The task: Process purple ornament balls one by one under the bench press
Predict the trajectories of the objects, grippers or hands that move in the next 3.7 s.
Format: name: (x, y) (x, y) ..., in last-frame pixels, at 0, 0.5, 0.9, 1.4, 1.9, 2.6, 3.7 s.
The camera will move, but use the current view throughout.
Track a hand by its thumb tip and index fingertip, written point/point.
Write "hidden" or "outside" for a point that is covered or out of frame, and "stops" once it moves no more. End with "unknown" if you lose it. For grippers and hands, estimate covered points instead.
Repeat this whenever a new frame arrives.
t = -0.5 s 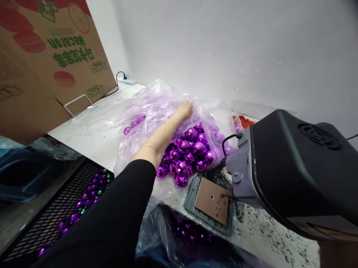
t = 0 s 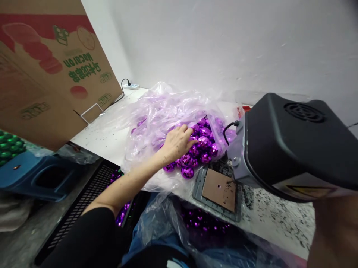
shiny purple ornament ball: hidden (199, 180) (207, 187) (221, 184) (222, 185) stops
metal press lever with red grip: hidden outside outside outside outside (357, 220) (297, 218)
left hand: (196, 136)/(193, 132) (192, 173)/(200, 168) (213, 193)/(209, 179) (224, 193)/(224, 177) (226, 194)/(224, 177) (227, 194)/(225, 178) (228, 193)/(226, 181)

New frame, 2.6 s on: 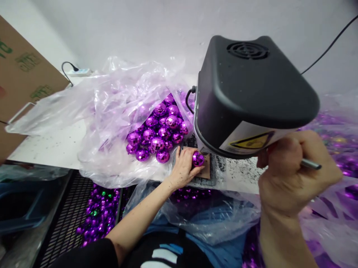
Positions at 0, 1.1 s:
metal press lever with red grip: (294, 159) (251, 171)
right hand: (281, 140)/(259, 149) (254, 168)/(243, 163)

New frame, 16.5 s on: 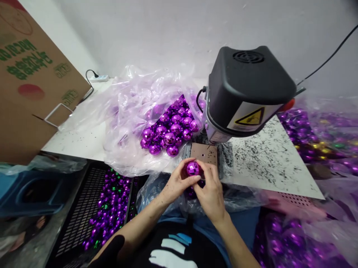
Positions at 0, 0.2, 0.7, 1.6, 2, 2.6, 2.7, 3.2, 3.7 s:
shiny purple ornament ball: (193, 169) (189, 165) (187, 159) (203, 154) stops
metal press lever with red grip: (288, 104) (288, 104) (288, 104) (288, 104) (288, 104) (290, 99) (286, 102) (284, 139) (264, 159)
left hand: (198, 176)/(194, 159) (187, 162)/(192, 159) (183, 151)/(192, 156) (208, 160)/(204, 146) (209, 158)/(205, 145) stops

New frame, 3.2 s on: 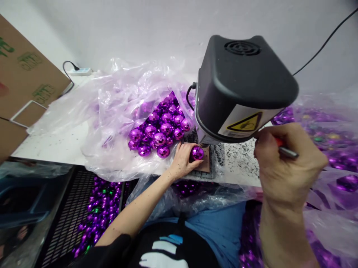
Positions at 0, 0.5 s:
metal press lever with red grip: (278, 145) (256, 164)
right hand: (262, 135)/(255, 141) (241, 157)/(241, 154)

